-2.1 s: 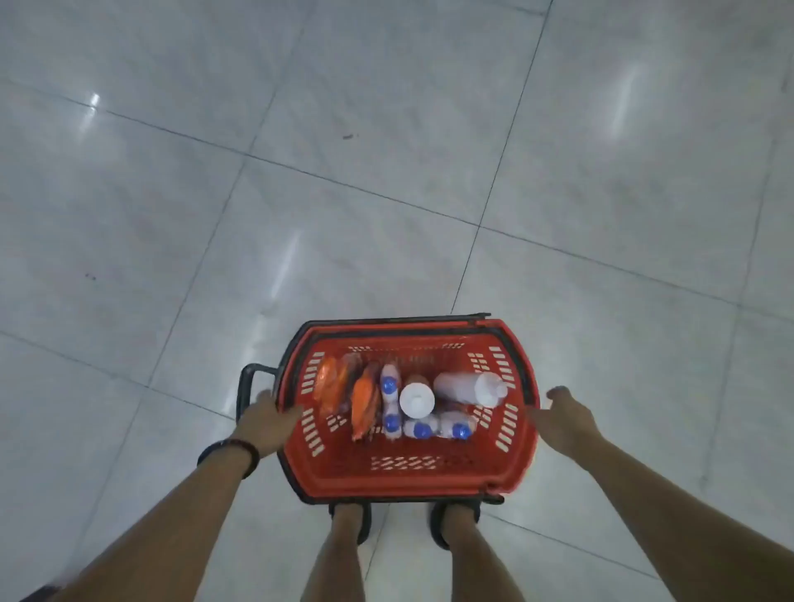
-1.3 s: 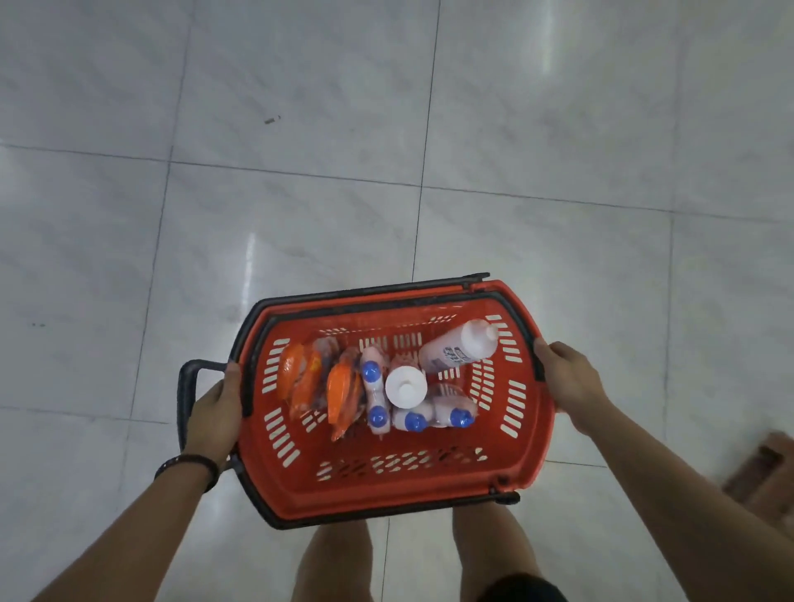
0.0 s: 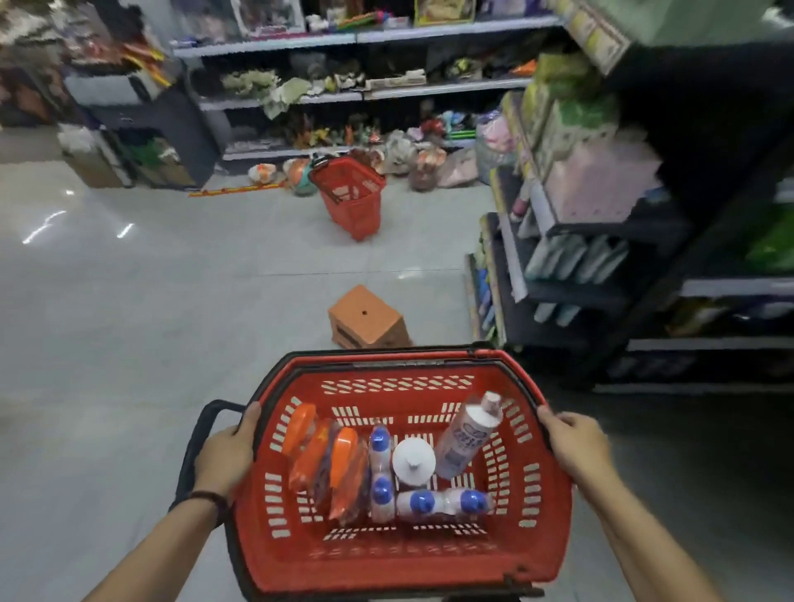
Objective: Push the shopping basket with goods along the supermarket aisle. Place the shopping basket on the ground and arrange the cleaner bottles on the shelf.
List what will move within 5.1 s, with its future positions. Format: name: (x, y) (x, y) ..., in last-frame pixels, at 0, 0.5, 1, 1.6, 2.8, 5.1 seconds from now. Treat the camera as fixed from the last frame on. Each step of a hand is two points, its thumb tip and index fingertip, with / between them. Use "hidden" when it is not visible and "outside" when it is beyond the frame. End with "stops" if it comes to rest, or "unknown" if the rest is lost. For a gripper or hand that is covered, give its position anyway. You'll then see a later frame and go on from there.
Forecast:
red shopping basket with goods: (399, 472) (647, 401) outside outside outside outside
left hand: (256, 398)/(264, 452) (556, 269)/(533, 310) outside/(761, 320) outside outside outside
right hand: (537, 406)/(535, 436) outside outside outside outside outside

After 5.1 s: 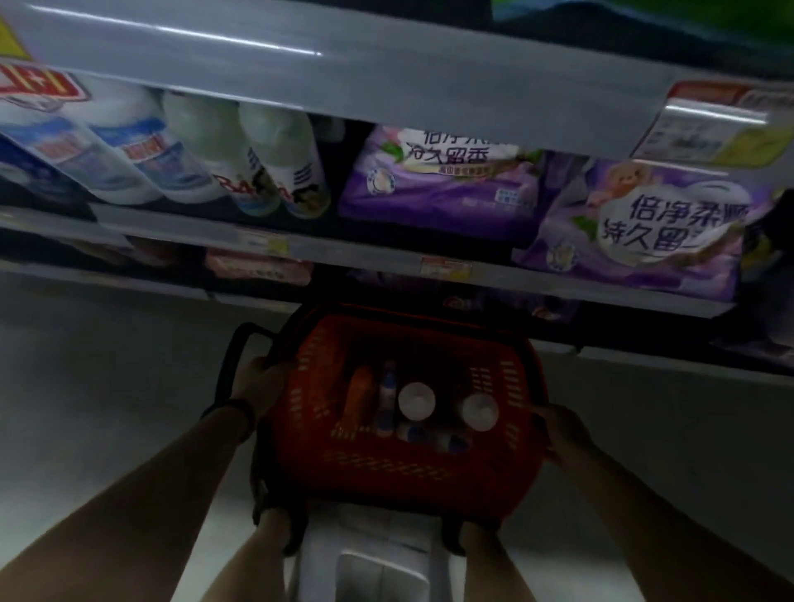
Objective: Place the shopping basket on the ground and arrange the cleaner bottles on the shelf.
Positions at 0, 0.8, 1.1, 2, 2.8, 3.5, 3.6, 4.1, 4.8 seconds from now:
red shopping basket with goods: (403, 416) outside outside hidden hidden hidden hidden hidden hidden
left hand: (298, 361)/(295, 377) (301, 335)/(292, 335) unknown
right hand: (516, 404)/(520, 417) (506, 379)/(526, 317) unknown

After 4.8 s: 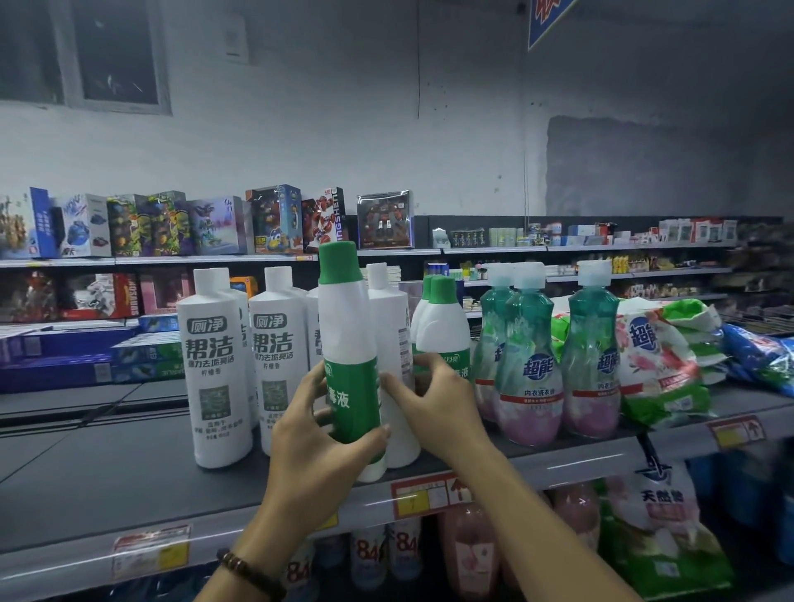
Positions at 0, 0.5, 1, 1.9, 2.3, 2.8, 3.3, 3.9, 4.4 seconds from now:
white bottle with green cap and label: (350, 362) (460, 352) (464, 360) stops
tall white cleaner bottle: (391, 366) (391, 361) (393, 361) (390, 336) (385, 346) (344, 346) (340, 370) stops
left hand: (388, 430)/(352, 359) (484, 419)/(467, 346) (423, 411)/(405, 388) (397, 402)/(354, 357) (407, 402)/(359, 349) (376, 397)/(325, 351) (347, 413)/(328, 379) (351, 430)/(301, 390) outside
right hand: (382, 369)/(405, 358) (458, 395)/(459, 335) (440, 398)/(482, 343) (367, 375)/(409, 328) (367, 363)/(375, 337) (311, 377)/(348, 334) (312, 396)/(350, 359) (330, 409)/(374, 367) outside/(338, 587)

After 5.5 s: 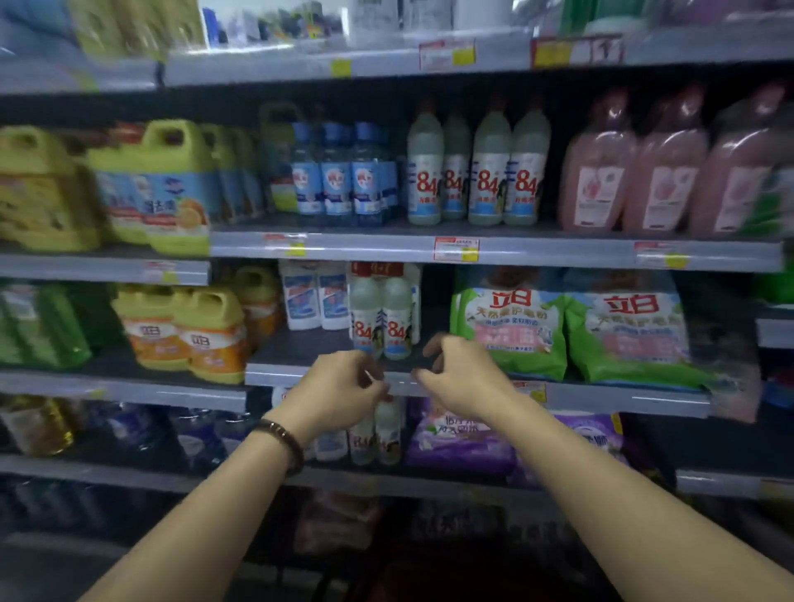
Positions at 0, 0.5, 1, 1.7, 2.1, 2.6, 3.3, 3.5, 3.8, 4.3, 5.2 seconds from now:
84 disinfectant bottle with red cap: (397, 318) (397, 318) (397, 311) (414, 303) (459, 254) (508, 186) (547, 148) (538, 162) stops
left hand: (388, 379)/(380, 378) (378, 346)/(364, 337) (374, 352)/(371, 348) (419, 342)/(397, 312) (476, 286)/(463, 265) (532, 207)/(509, 182) (561, 167)/(540, 142) (545, 178)/(537, 156) (544, 176)/(533, 168) (495, 201)/(509, 176) (372, 336)/(347, 314)
right hand: (411, 370)/(424, 354) (393, 331)/(411, 317) (376, 307)/(402, 291) (406, 307)/(421, 276) (449, 220)/(464, 217) (527, 197)/(524, 176) (544, 192)/(559, 141) (539, 190)/(554, 146) (531, 209)/(542, 172) (525, 213)/(531, 184) (381, 337)/(374, 313)

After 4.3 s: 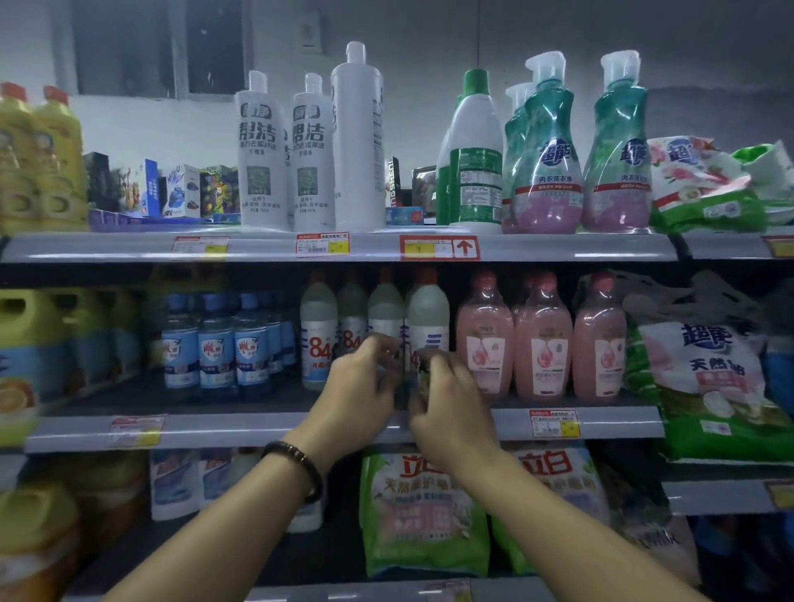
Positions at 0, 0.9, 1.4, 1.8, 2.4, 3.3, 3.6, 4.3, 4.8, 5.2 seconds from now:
84 disinfectant bottle with red cap: (234, 499) (234, 499) (235, 511) (266, 494) (362, 403) (353, 335) (365, 329) (392, 332) stops
left hand: (382, 375)/(395, 349) (252, 535)/(223, 502) (246, 534)/(237, 509) (277, 519)/(263, 485) (321, 404)/(350, 414) (383, 364)/(347, 333) (384, 354)/(359, 327) (373, 353)/(361, 332) outside outside
right hand: (413, 389)/(418, 356) (263, 537)/(261, 496) (247, 525)/(257, 504) (286, 507)/(281, 476) (356, 473)/(386, 390) (349, 381)/(370, 330) (379, 378)/(390, 324) (384, 407)/(390, 371) (304, 591)/(301, 575) outside

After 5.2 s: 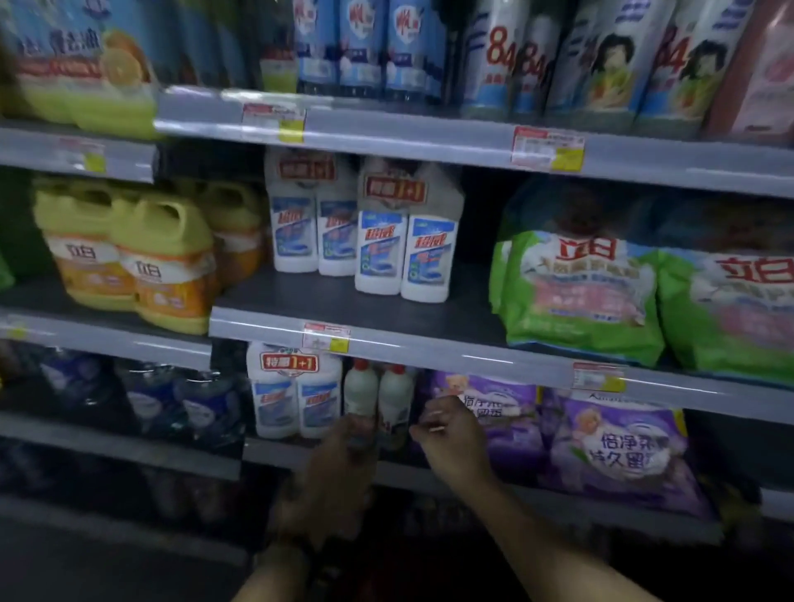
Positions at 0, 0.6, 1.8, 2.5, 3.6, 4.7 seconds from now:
84 disinfectant bottle with red cap: (395, 403) (394, 406) (517, 205) outside (551, 31) (553, 65)
left hand: (373, 442)/(380, 433) (369, 452)/(367, 431) (543, 237)/(522, 206) outside (567, 27)/(561, 2) (329, 437)/(329, 433)
right hand: (409, 434)/(423, 418) (378, 409)/(396, 382) (560, 187)/(551, 166) (598, 65)/outside (558, 101)/(607, 5) (363, 446)/(379, 441)

